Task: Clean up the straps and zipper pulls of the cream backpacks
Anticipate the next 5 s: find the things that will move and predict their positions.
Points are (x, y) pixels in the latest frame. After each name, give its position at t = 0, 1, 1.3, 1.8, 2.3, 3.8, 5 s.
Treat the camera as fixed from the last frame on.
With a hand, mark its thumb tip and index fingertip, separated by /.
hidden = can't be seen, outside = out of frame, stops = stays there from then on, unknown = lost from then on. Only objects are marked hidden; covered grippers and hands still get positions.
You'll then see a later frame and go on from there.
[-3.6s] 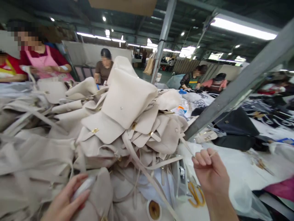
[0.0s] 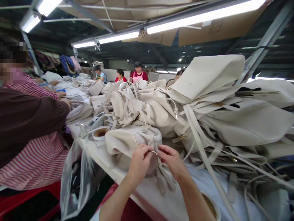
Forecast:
thin cream strap with tag and gold fitting: (155, 153) (156, 153) (155, 151) (153, 150) (152, 150) (152, 153) (150, 161)
left hand: (151, 152)/(156, 152) (157, 156)/(154, 155) (154, 156)/(155, 156) (155, 154)/(152, 157) (155, 155)/(154, 156) (159, 152)/(155, 153) (153, 162)/(153, 165)
right hand: (156, 151)/(155, 148) (160, 155)/(158, 143) (159, 155)/(160, 147) (155, 155)/(156, 153) (155, 158)/(156, 155) (155, 190)/(151, 189) (194, 165)/(195, 170)

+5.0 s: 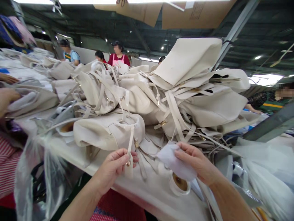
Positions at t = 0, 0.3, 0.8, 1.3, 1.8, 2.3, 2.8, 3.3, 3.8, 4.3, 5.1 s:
thin cream strap with tag and gold fitting: (130, 153) (131, 159) (130, 153) (131, 150) (135, 156) (140, 155) (139, 143) (141, 141) hidden hidden (138, 138)
white tissue wrapping sheet: (175, 161) (145, 167) (135, 168) (134, 160) (139, 163) (143, 162) (144, 164) (145, 160) (154, 151) (154, 151) (141, 159)
left hand: (133, 155)/(134, 157) (134, 159)/(131, 165) (132, 160)/(130, 165) (131, 160)/(129, 167) (118, 157)/(124, 168) (143, 153)/(144, 157) (145, 158)/(144, 158) (135, 167)/(134, 176) (150, 145)/(148, 145) (149, 146)/(148, 145) (141, 146)/(141, 145)
right hand: (174, 151)/(174, 155) (135, 153)/(134, 152) (138, 142)/(131, 143) (131, 140)/(131, 135) (131, 143)/(132, 134) (136, 143)/(136, 134) (138, 145)/(141, 132) (141, 144)/(141, 133) (160, 156)/(158, 141) (151, 172)/(162, 154) unknown

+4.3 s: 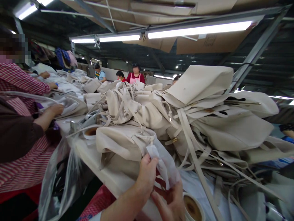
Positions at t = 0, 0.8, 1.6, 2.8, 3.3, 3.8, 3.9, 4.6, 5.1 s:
thin cream strap with tag and gold fitting: hidden (149, 149) (147, 147) (146, 149) (147, 147) (144, 149) (144, 149) (146, 151) (143, 155)
white tissue wrapping sheet: (163, 165) (151, 170) (147, 176) (145, 170) (143, 173) (141, 168) (141, 168) (143, 164) (141, 166)
left hand: (159, 158)/(158, 157) (152, 157)/(151, 156) (147, 154)/(147, 159) (145, 156)/(147, 157) (151, 157)/(146, 152) (148, 156)/(145, 155) (147, 156)/(144, 156) (142, 159)/(144, 160) (140, 164)/(141, 161)

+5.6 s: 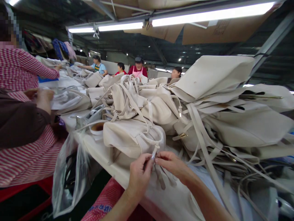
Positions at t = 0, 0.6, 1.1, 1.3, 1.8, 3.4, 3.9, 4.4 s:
cream backpack with wrapped handle: (133, 139) (133, 139) (133, 139) (133, 139) (133, 139) hidden outside (151, 5)
white tissue wrapping sheet: (153, 163) (146, 181) (147, 176) (151, 164) (143, 185) hidden hidden hidden
left hand: (153, 159)/(154, 159) (154, 158)/(143, 157) (151, 158)/(145, 159) (151, 161)/(148, 161) (153, 158)/(144, 157) unknown
right hand: (154, 159)/(155, 165) (156, 160)/(151, 149) (161, 146)/(151, 152) (150, 153)/(152, 158) (149, 156)/(148, 159) unknown

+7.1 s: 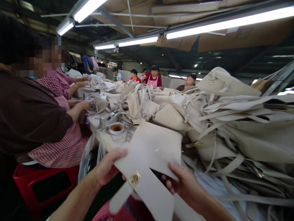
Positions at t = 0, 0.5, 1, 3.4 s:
cream backpack with gold clasp: (153, 160) (155, 149) (156, 150) (150, 136)
left hand: (129, 150)/(130, 155) (132, 145)/(133, 148) (138, 159)/(140, 173) (151, 107)/(147, 108)
right hand: (165, 163)/(164, 170) (171, 139)/(170, 145) (167, 135)/(168, 138) (248, 191)/(256, 192)

